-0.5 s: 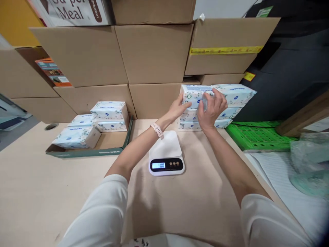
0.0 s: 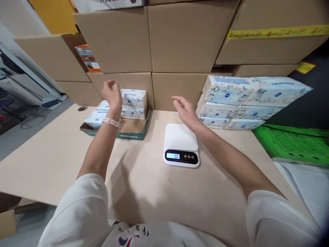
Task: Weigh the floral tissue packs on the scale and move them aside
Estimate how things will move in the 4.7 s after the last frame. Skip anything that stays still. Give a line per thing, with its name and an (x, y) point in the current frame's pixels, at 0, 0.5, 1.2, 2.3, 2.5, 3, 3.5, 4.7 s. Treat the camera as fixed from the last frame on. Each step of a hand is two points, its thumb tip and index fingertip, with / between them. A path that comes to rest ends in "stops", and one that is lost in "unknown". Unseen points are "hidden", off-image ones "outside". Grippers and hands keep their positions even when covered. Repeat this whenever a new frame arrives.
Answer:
floral tissue pack: (133, 99) (138, 93) (184, 128) stops
right hand: (171, 98)/(169, 98) (154, 89)/(148, 93) (209, 139)/(201, 132) (213, 142)/(203, 139) (213, 142)/(203, 139) (213, 142)/(203, 139) (212, 142)/(203, 140) (210, 142)/(202, 144)

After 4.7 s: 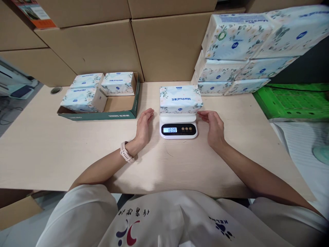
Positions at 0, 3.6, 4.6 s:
floral tissue pack: (119, 84) (120, 83) (179, 98)
right hand: (210, 110)/(200, 114) (120, 72)/(125, 70) (191, 113)/(194, 95)

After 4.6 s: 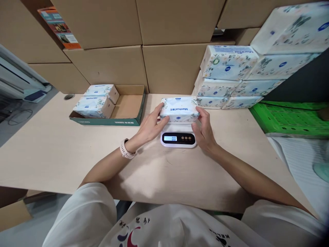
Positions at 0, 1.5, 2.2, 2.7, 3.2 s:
floral tissue pack: (179, 110) (181, 110) (181, 110) (235, 109) (250, 112)
left hand: (170, 116)/(165, 102) (153, 116)/(154, 115) (156, 114)/(160, 114) (223, 122)/(219, 113) (242, 112)/(233, 106)
right hand: (190, 124)/(193, 107) (208, 115)/(197, 122) (205, 118)/(195, 114) (258, 117)/(249, 115) unknown

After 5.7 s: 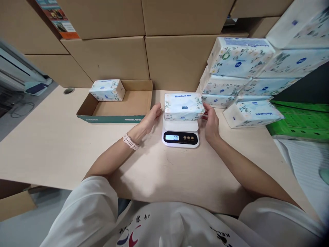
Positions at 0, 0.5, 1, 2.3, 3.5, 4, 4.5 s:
floral tissue pack: (184, 106) (183, 106) (183, 106) (183, 106) (183, 106) (184, 105) (300, 82)
right hand: (211, 107)/(201, 103) (212, 105)/(197, 107) (213, 104)/(196, 108) (212, 105)/(201, 104) (213, 104)/(199, 114) (208, 109)/(197, 104) outside/(320, 67)

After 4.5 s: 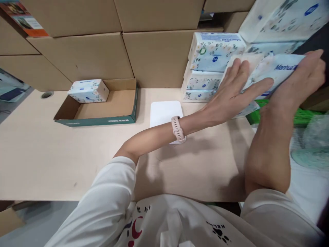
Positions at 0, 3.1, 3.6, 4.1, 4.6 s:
floral tissue pack: (267, 74) (245, 89) stops
floral tissue pack: (89, 91) (110, 55) (168, 105) (169, 107) (169, 107)
left hand: (268, 79)/(267, 74) (93, 63)/(104, 56) (156, 104)/(162, 98) (147, 105)/(148, 102) unknown
right hand: (317, 49)/(285, 59) (130, 54)/(131, 42) (186, 107)/(183, 98) (207, 112)/(203, 105) (205, 111)/(201, 105)

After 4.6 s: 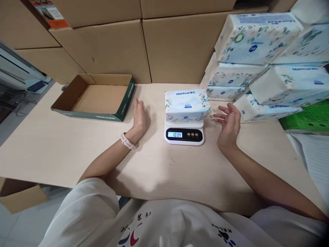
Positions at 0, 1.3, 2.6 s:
right hand: (231, 111)/(224, 104) (224, 109)/(211, 109) (222, 109)/(209, 119)

